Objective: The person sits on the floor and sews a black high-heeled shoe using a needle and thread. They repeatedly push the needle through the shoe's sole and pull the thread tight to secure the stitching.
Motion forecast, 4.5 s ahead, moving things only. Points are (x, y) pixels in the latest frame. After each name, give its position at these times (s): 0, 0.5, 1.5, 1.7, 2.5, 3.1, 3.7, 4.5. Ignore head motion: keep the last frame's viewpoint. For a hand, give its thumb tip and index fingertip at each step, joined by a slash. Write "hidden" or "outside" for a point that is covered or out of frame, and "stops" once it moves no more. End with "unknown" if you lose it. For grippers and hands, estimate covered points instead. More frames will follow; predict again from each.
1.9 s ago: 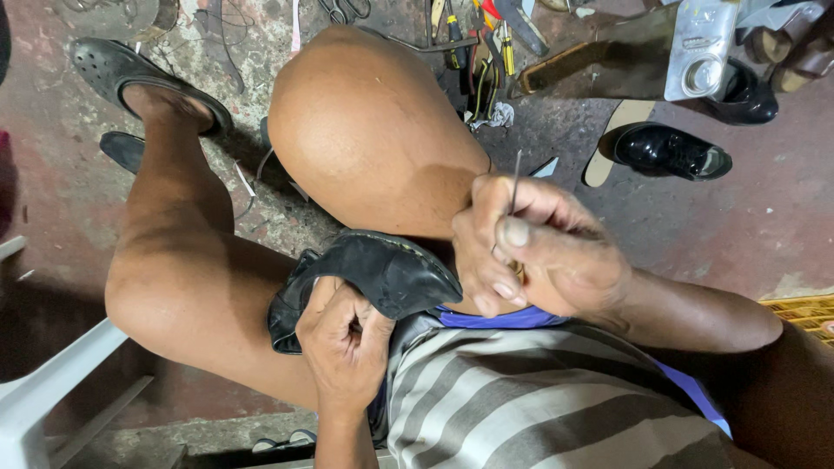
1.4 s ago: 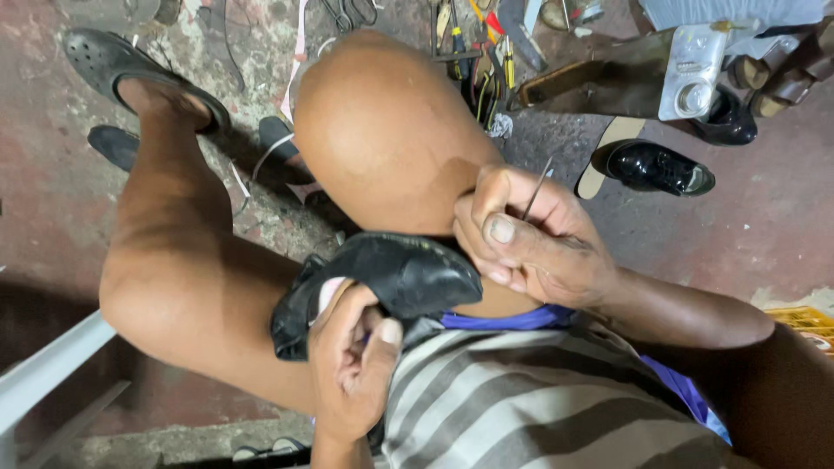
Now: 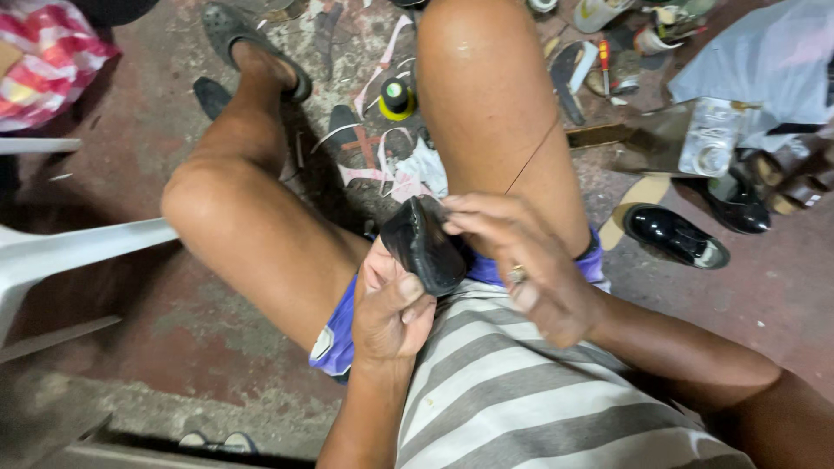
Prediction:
black high-heeled shoe: (422, 242) (375, 260) (372, 233) (369, 227) (396, 206) stops
sewing awl needle with brass handle: (516, 272) (596, 208) (397, 281) (410, 276) (496, 259) (502, 265) (503, 248) (534, 232)
black sewing thread: (532, 159) (501, 218) (506, 167) stops
left hand: (411, 282)/(421, 223) (324, 311)/(368, 220) (365, 292)/(375, 220) (378, 291)/(384, 244) (471, 273)/(461, 252) (487, 269)/(477, 247) (493, 258)/(479, 240) (500, 246)/(483, 233)
right hand: (525, 285)/(465, 220) (602, 159)/(579, 195) (438, 290)/(400, 267) (457, 286)/(418, 264) (529, 271)/(502, 249) (531, 258)/(512, 256) (535, 258)/(521, 238) (530, 234)/(528, 240)

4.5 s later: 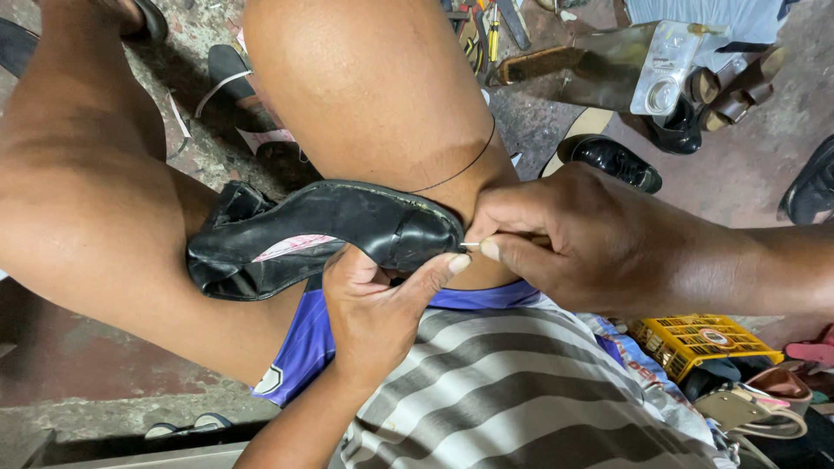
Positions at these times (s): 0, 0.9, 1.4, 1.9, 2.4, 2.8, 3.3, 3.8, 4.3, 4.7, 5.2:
black high-heeled shoe: (328, 219) (340, 214) (336, 218) (335, 215) (337, 227) (358, 218) (333, 217) (348, 209) (339, 216) (358, 218) (361, 217)
sewing awl needle with brass handle: (502, 242) (495, 256) (478, 254) (514, 253) (539, 255) (583, 223) (568, 209) (579, 211) (564, 222) (559, 215) (539, 209)
black sewing thread: (464, 168) (464, 168) (464, 168) (464, 168) (450, 185) (167, 322) (155, 326) (440, 187) (435, 184) (477, 161) (468, 139)
left hand: (461, 258)/(439, 244) (467, 278)/(449, 256) (463, 271)/(448, 252) (458, 267)/(444, 253) (342, 292)/(340, 279) (162, 372)/(150, 369) (366, 263)/(353, 247) (357, 279)/(342, 257) (297, 302)/(318, 315) (366, 279)/(373, 281) (396, 250)/(399, 268)
right hand: (498, 246)/(495, 252) (535, 267)/(505, 253) (533, 258)/(518, 256) (504, 260)/(491, 258) (525, 254)/(504, 258) (550, 235)/(539, 220) (539, 217)/(527, 205) (548, 219)/(534, 206) (550, 234)/(515, 221) (541, 230)/(512, 214) (544, 216)/(511, 207)

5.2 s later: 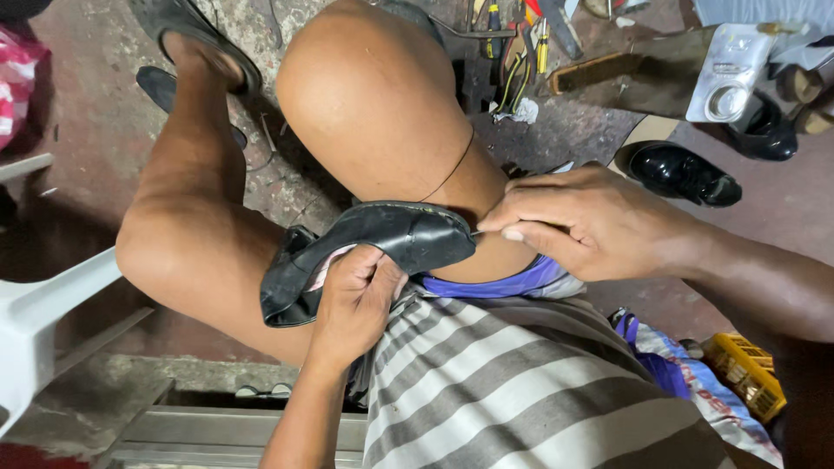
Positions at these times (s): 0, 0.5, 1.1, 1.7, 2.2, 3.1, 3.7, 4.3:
black high-heeled shoe: (370, 234) (369, 226) (356, 227) (353, 223) (347, 212) (364, 229) (365, 229) (334, 239)
sewing awl needle with brass handle: (508, 231) (471, 245) (459, 243) (450, 248) (451, 231) (470, 241) (537, 195) (531, 223)
black sewing thread: (452, 171) (489, 191) (481, 192) (476, 194) (468, 178) (471, 186) (495, 218) (482, 243)
left hand: (398, 263)/(402, 277) (405, 259)/(407, 271) (400, 258)/(395, 278) (400, 252)/(387, 280) (399, 245)/(376, 276) (392, 264)/(393, 268) (370, 272)/(371, 257) (476, 260)/(458, 228)
right hand: (511, 237)/(485, 229) (512, 259)/(483, 241) (510, 281)/(476, 248) (484, 261)/(459, 248) (483, 243)/(472, 232) (473, 256)/(489, 237) (541, 204)/(599, 188) (509, 248)/(559, 223)

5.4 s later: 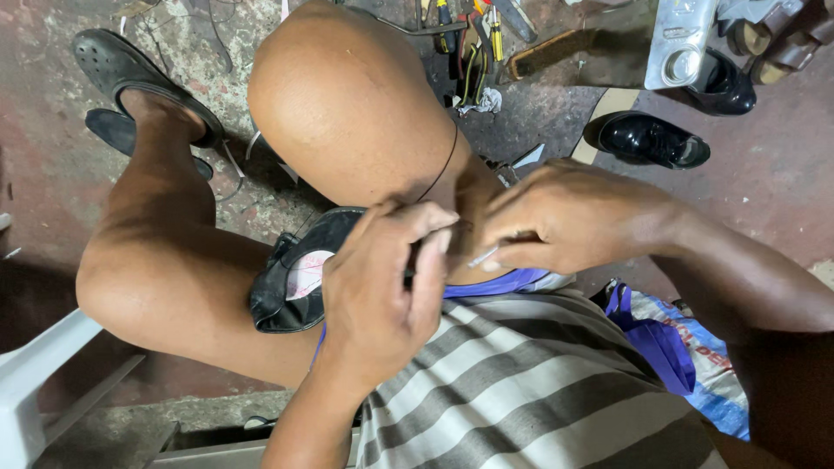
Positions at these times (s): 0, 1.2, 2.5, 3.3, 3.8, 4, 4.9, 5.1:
black high-heeled shoe: (326, 244) (320, 258) (305, 259) (320, 272) (302, 274) (307, 270) (286, 274) (286, 283)
sewing awl needle with brass handle: (498, 248) (543, 212) (518, 234) (482, 228) (473, 219) (478, 223) (479, 211) (473, 214)
black sewing thread: (453, 224) (458, 271) (458, 240) (263, 334) (289, 314) (294, 308) (312, 287) (319, 282)
left hand: (437, 233)/(432, 215) (483, 285)/(449, 185) (392, 299)/(378, 270) (201, 349)/(228, 392) (252, 332)/(229, 345) (364, 274)/(343, 275) (315, 274)/(287, 272) (328, 261)/(301, 248)
right hand: (490, 268)/(493, 255) (488, 244)/(490, 234) (520, 235)/(481, 199) (434, 263)/(422, 212) (434, 252)/(423, 198) (437, 256)/(423, 204) (443, 248)/(434, 193) (438, 249)/(430, 191)

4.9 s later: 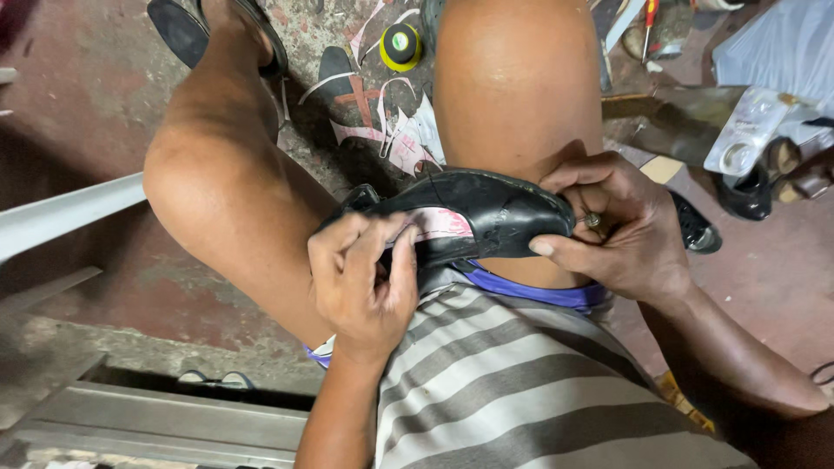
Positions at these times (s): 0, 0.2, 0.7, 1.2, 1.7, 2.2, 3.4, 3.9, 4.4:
black high-heeled shoe: (443, 206) (446, 214) (435, 203) (458, 206) (462, 206) (464, 198) (422, 231) (392, 245) (396, 239)
sewing awl needle with brass handle: (593, 220) (589, 221) (581, 229) (610, 230) (569, 221) (665, 216) (623, 221) (577, 271) (427, 301)
black sewing thread: (427, 233) (432, 232) (441, 231) (564, 219) (557, 236) (574, 237) hidden (566, 171) (566, 171)
left hand: (416, 225)/(402, 211) (436, 216)/(428, 191) (445, 240)/(429, 241) (444, 230)/(418, 258) (432, 252)/(434, 245) (452, 243)/(442, 238) (431, 304)/(428, 252) (360, 298)/(392, 211) (384, 305)/(401, 251)
right hand: (537, 245)/(553, 190) (535, 243)/(551, 186) (528, 264)/(547, 184) (544, 304)/(564, 165) (536, 284)/(538, 219) (672, 190)/(649, 222) (625, 202)/(574, 201) (553, 281)/(530, 253) (478, 310)/(436, 287)

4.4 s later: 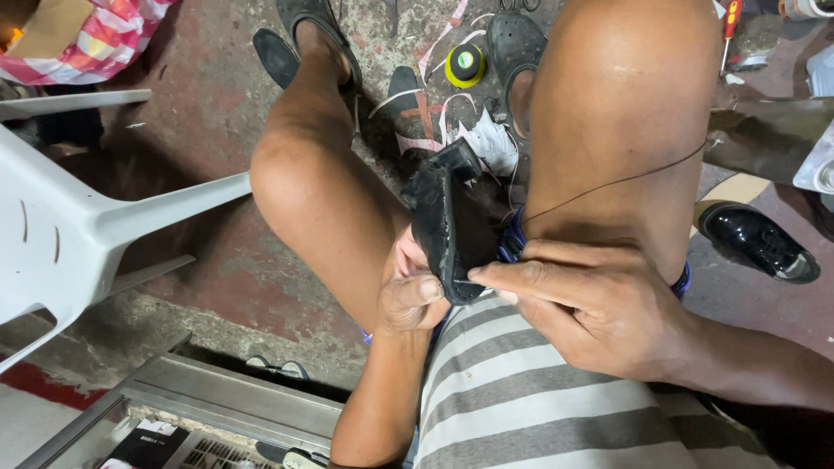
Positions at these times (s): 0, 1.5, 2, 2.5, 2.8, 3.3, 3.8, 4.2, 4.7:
black high-heeled shoe: (451, 221) (449, 189) (453, 179) (452, 177) (449, 178) (456, 180) (453, 177) (449, 175) (460, 185)
sewing awl needle with brass handle: (474, 283) (569, 236) (576, 237) (575, 227) (562, 234) (579, 243) (588, 240) (580, 233) (605, 238)
left hand: (435, 287)/(453, 243) (547, 249)/(534, 232) (562, 242)/(547, 227) (561, 236)/(546, 223) (559, 235)/(542, 220) (566, 244)/(557, 228) (560, 243)/(548, 227) (558, 241)/(547, 228) (473, 231)/(470, 223)
right hand: (521, 295)/(483, 269) (616, 248)/(579, 224) (610, 246)/(585, 233) (596, 233)/(585, 228) (584, 247)/(584, 232) (637, 263)/(593, 235) (620, 241)/(605, 245) (601, 237)/(592, 236) (623, 244)/(606, 234)

